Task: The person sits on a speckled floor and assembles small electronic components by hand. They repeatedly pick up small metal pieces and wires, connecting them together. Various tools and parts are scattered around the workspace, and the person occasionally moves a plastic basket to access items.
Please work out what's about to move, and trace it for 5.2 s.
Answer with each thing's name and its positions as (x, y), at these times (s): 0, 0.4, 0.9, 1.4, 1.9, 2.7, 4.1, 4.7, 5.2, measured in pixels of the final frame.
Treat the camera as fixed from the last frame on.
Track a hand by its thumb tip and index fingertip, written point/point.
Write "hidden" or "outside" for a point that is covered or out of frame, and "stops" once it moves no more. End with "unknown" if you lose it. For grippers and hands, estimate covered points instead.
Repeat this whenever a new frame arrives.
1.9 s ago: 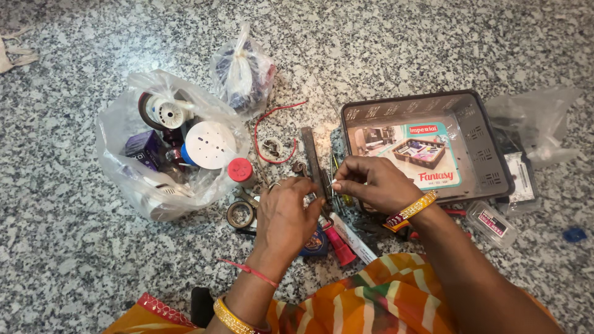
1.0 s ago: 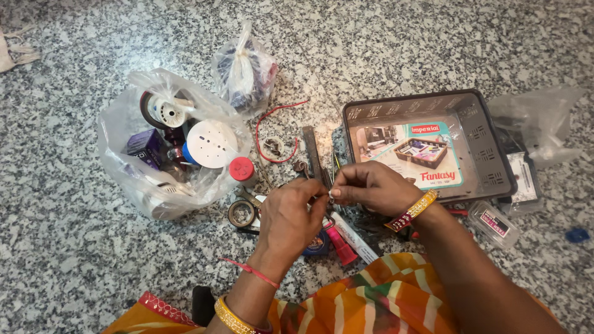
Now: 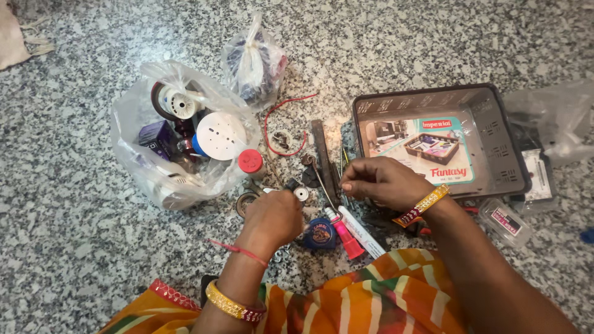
left hand: (293, 212)/(292, 214) (272, 224)/(270, 222) (280, 229)/(278, 228) (282, 232)/(279, 229) (285, 226)/(283, 227) (278, 229)/(275, 226) (340, 191)/(332, 192) (338, 190)/(337, 183) (336, 191)/(336, 184)
right hand: (344, 188)/(347, 193) (346, 188)/(343, 187) (348, 188)/(342, 184) (348, 187)/(342, 183) (352, 185)/(347, 179) (354, 184)/(348, 178) (386, 148)/(381, 145) (490, 119)/(490, 124) (468, 117)/(456, 124)

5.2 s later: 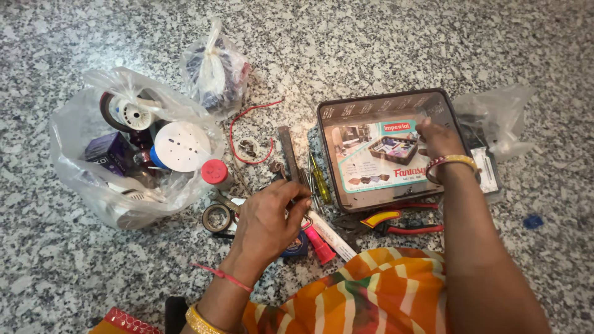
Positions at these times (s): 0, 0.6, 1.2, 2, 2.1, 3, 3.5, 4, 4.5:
left hand: (307, 201)/(306, 194) (306, 198)/(305, 196) (305, 199)/(304, 196) (316, 195)/(309, 190) (315, 194)/(308, 191) (310, 195)/(304, 193) (310, 196)/(305, 194) (307, 197)/(304, 194) (283, 191)/(276, 191)
right hand: (427, 122)/(417, 129) (388, 157)/(390, 143) (364, 163)/(366, 159) (327, 190)/(329, 182) (328, 188)/(330, 180) (323, 188)/(323, 182) (321, 193)/(322, 185) (319, 197)/(316, 194) (311, 212)/(313, 211)

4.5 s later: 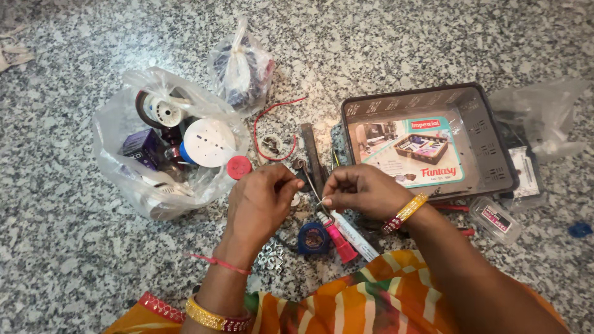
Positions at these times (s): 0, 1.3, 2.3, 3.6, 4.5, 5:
left hand: (300, 182)/(293, 182) (287, 218)/(278, 208) (313, 195)/(311, 189) (257, 157)/(256, 159) (265, 161)/(266, 163) (292, 178)/(289, 179)
right hand: (327, 203)/(329, 202) (289, 256)/(287, 254) (432, 174)/(438, 171) (391, 176)/(388, 173) (346, 219)/(348, 211) (302, 203)/(303, 197)

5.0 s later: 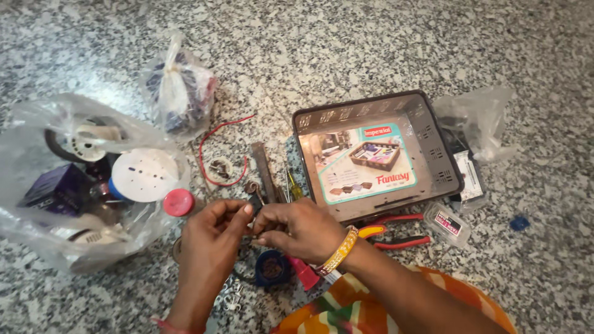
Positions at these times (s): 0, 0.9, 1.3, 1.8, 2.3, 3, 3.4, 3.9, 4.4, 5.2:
left hand: (247, 211)/(245, 210) (256, 217)/(261, 229) (252, 221)/(261, 222) (251, 220)/(260, 225) (249, 220)/(256, 220) (212, 206)/(219, 197) (242, 211)/(243, 211) (263, 223)/(264, 222) (258, 219)/(264, 219) (164, 191)/(174, 193)
right hand: (260, 240)/(260, 233) (260, 223)/(265, 216) (259, 222)/(262, 214) (258, 221)/(259, 215) (262, 223)/(258, 215) (320, 168)/(316, 163) (289, 194)/(286, 189) (266, 226)/(265, 217) (277, 221)/(273, 214) (277, 227)/(280, 218)

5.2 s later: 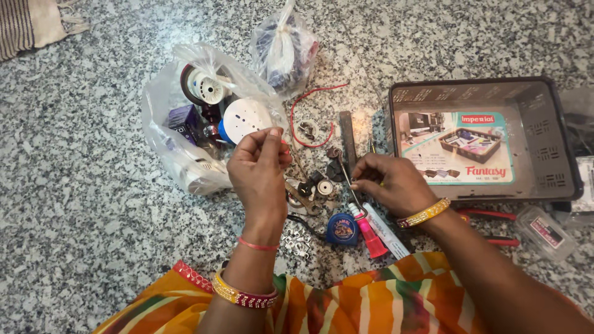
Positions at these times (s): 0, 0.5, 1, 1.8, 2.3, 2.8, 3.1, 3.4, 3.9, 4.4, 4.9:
small white cable clip: hidden hidden hidden hidden hidden (353, 159) (364, 162) (372, 157) stops
left hand: (274, 130)/(279, 134) (281, 136)/(286, 138) (253, 126)/(259, 128) (245, 123)/(255, 125) (280, 125)/(287, 130) (350, 162)/(355, 162) (359, 165)/(363, 163) (362, 160)/(367, 156) stops
right hand: (354, 185)/(358, 178) (355, 179)/(360, 171) (353, 170)/(358, 164) (296, 133)/(299, 126) (296, 132)/(303, 124) (357, 171)/(357, 156) (374, 171)/(370, 156) (391, 164)/(388, 148) (383, 168)/(382, 154) (379, 165)/(381, 153) (375, 161)/(380, 157)

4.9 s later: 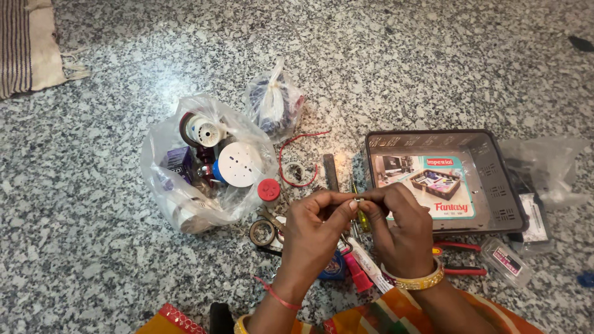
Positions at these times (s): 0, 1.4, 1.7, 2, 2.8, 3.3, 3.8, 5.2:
small white cable clip: (358, 200) (350, 210) (347, 210) (346, 210) (345, 207) (337, 211) hidden hidden
small metal nail: hidden hidden hidden hidden hidden hidden (305, 176) (357, 201)
left hand: (352, 203)/(357, 199) (345, 211)/(349, 208) (343, 213)/(348, 212) (341, 210)/(346, 210) (338, 205)/(345, 214) (334, 209)/(338, 216) (336, 210)/(331, 219) (350, 208)/(356, 212)
right hand: (364, 201)/(368, 197) (354, 212)/(361, 213) (352, 214)/(354, 206) (352, 216)/(351, 205) (357, 213)/(356, 203) (345, 216)/(341, 211) (307, 178)/(309, 173) (355, 215)/(357, 204)

